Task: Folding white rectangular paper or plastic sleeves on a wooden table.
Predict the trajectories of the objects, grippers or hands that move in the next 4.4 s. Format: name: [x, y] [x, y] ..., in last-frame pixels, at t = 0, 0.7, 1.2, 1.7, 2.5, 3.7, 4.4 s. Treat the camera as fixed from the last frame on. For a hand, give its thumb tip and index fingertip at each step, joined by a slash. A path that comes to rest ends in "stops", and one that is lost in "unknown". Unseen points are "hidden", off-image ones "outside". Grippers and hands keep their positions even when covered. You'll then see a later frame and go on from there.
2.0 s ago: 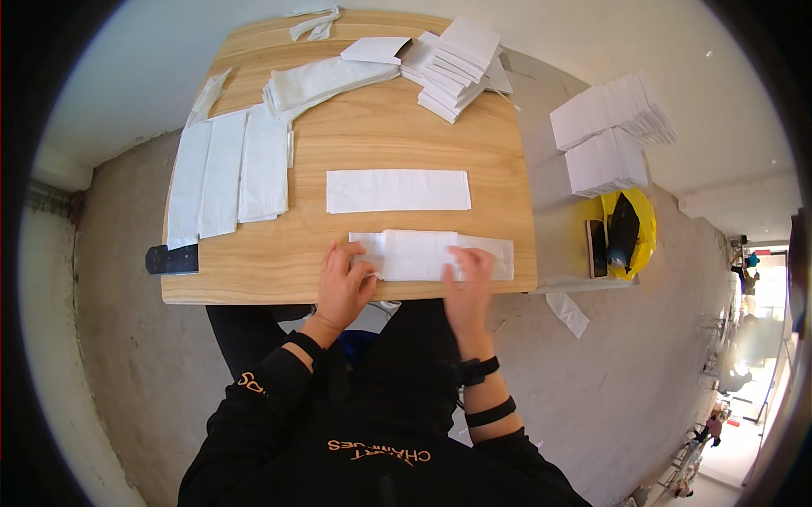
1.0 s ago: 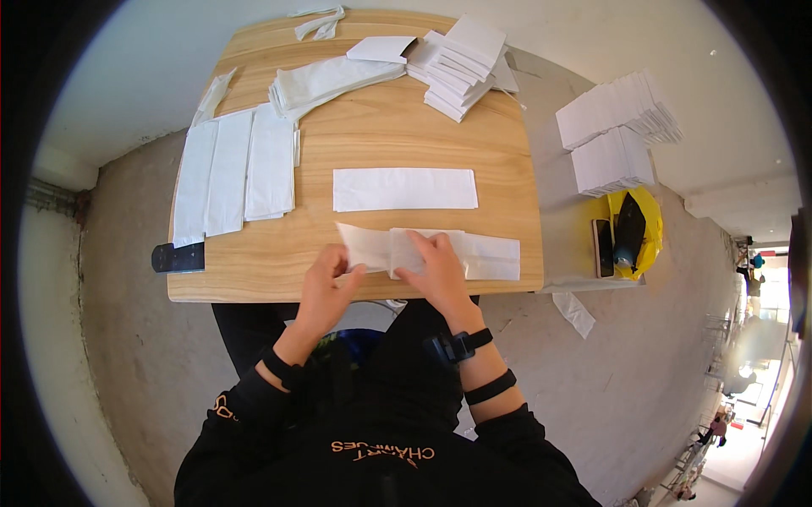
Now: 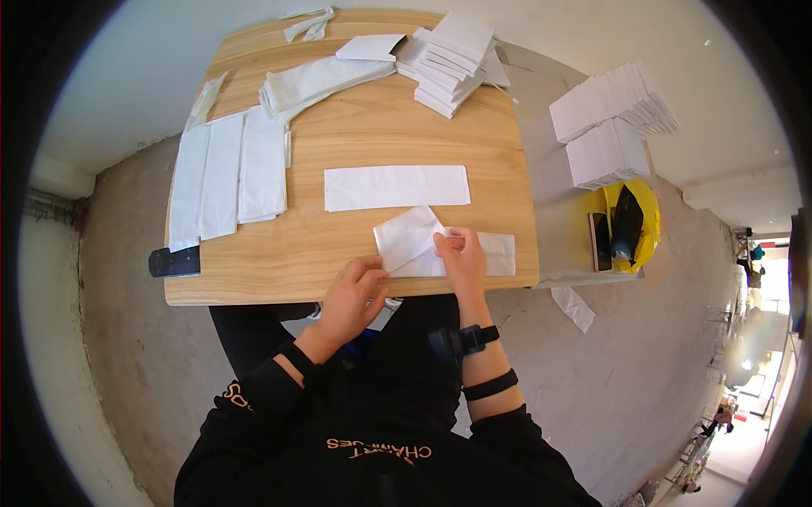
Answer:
white rectangular sleeve: [424, 245] [429, 251] [429, 251] [429, 250] [485, 253] stops
white rectangular sleeve: [397, 186] [397, 186] [397, 186] [397, 186] [398, 186] [355, 243] [366, 252]
left hand: [382, 292]/[385, 276] [387, 300]/[384, 257] [410, 298]/[400, 244] [409, 301]/[400, 245] [349, 207]/[346, 203] [371, 252]/[363, 233] [371, 258]/[369, 247]
right hand: [439, 238]/[448, 232] [454, 268]/[469, 254] [457, 274]/[467, 255] [460, 260]/[466, 238] [468, 201]/[468, 200] [416, 229]/[418, 223] [388, 256]/[414, 226]

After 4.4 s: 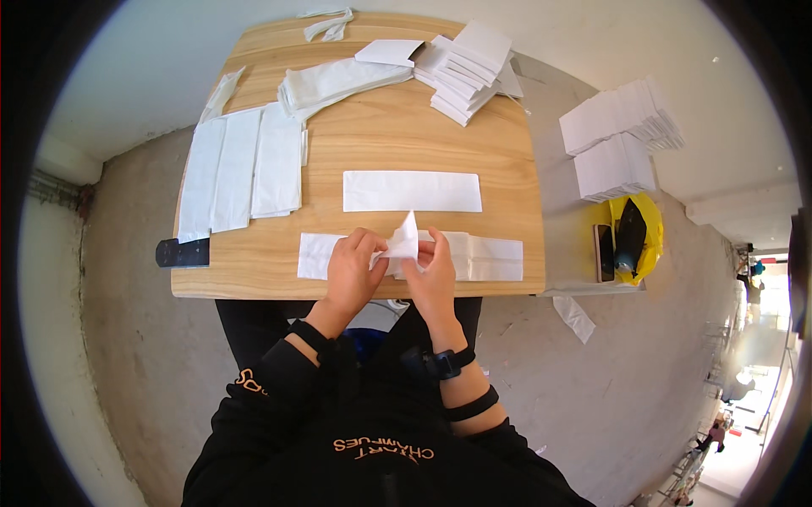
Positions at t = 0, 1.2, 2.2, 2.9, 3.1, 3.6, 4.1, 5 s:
white rectangular sleeve: [488, 259] [488, 259] [488, 259] [480, 246] [453, 241] [437, 249] [436, 251] [429, 251]
white rectangular sleeve: [378, 252] [335, 257] [339, 254] [339, 254] [341, 252] [339, 253] [336, 253] [332, 255]
left hand: [382, 258]/[382, 248] [219, 270]/[211, 267] [353, 314]/[347, 258] [354, 311]/[348, 260] [355, 302]/[353, 257] [357, 300]/[351, 260] [403, 312]/[413, 261] [403, 310]/[410, 254]
right hand: [399, 257]/[425, 229] [457, 266]/[469, 259] [506, 274]/[537, 265] [474, 259]/[485, 256] [445, 260]/[452, 257] [414, 276]/[423, 261] [449, 257]/[453, 240] [418, 252]/[431, 224]

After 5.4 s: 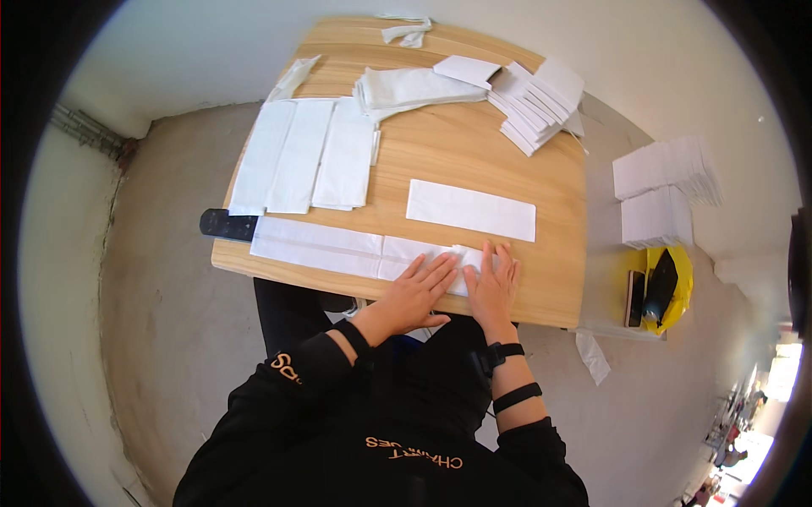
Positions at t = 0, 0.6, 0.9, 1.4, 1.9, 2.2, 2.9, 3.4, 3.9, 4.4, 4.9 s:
white rectangular sleeve: [384, 257] [383, 253] [385, 255] [459, 256] [488, 274] [490, 276] [487, 276] [486, 275] [484, 276] [471, 272] [485, 270]
left hand: [443, 317]/[453, 268] [264, 247]/[251, 246] [302, 236]/[289, 230] [433, 288]/[418, 235] [415, 280]/[418, 268] [421, 280]/[425, 273] [423, 282]/[429, 273] [422, 280]/[427, 272] [419, 276]/[421, 270] [398, 271]/[391, 266] [478, 288]/[476, 280]
right hand: [467, 269]/[488, 244] [481, 265]/[511, 238] [402, 291]/[427, 247] [471, 251]/[479, 240] [539, 279]/[546, 269] [554, 284]/[559, 277] [554, 289]/[564, 285] [510, 284]/[517, 269] [470, 282]/[475, 261] [457, 286]/[473, 255] [497, 263]/[497, 259]

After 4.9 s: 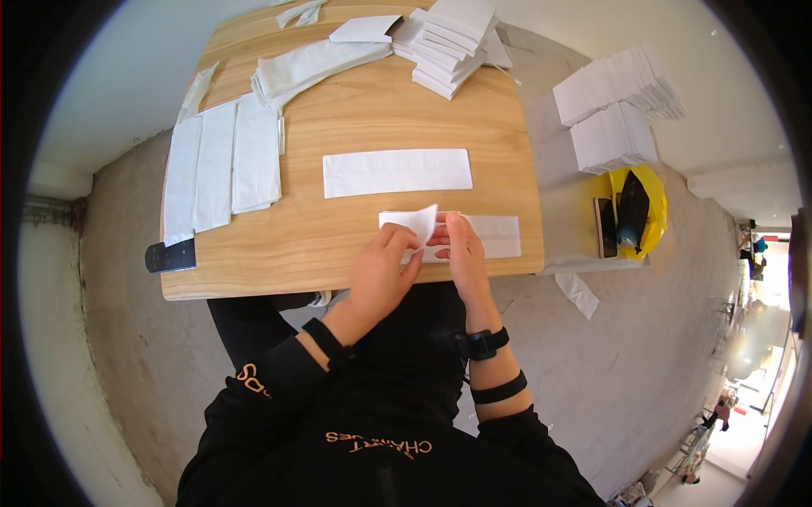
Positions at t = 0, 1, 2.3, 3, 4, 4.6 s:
left hand: [418, 253]/[413, 246] [399, 286]/[403, 237] [404, 292]/[398, 230] [402, 288]/[398, 230] [353, 188]/[351, 188] [420, 180]/[412, 163]
right hand: [434, 222]/[435, 217] [455, 230]/[465, 216] [459, 230]/[467, 213] [460, 238]/[462, 219] [475, 177]/[474, 177] [468, 169]/[469, 167]

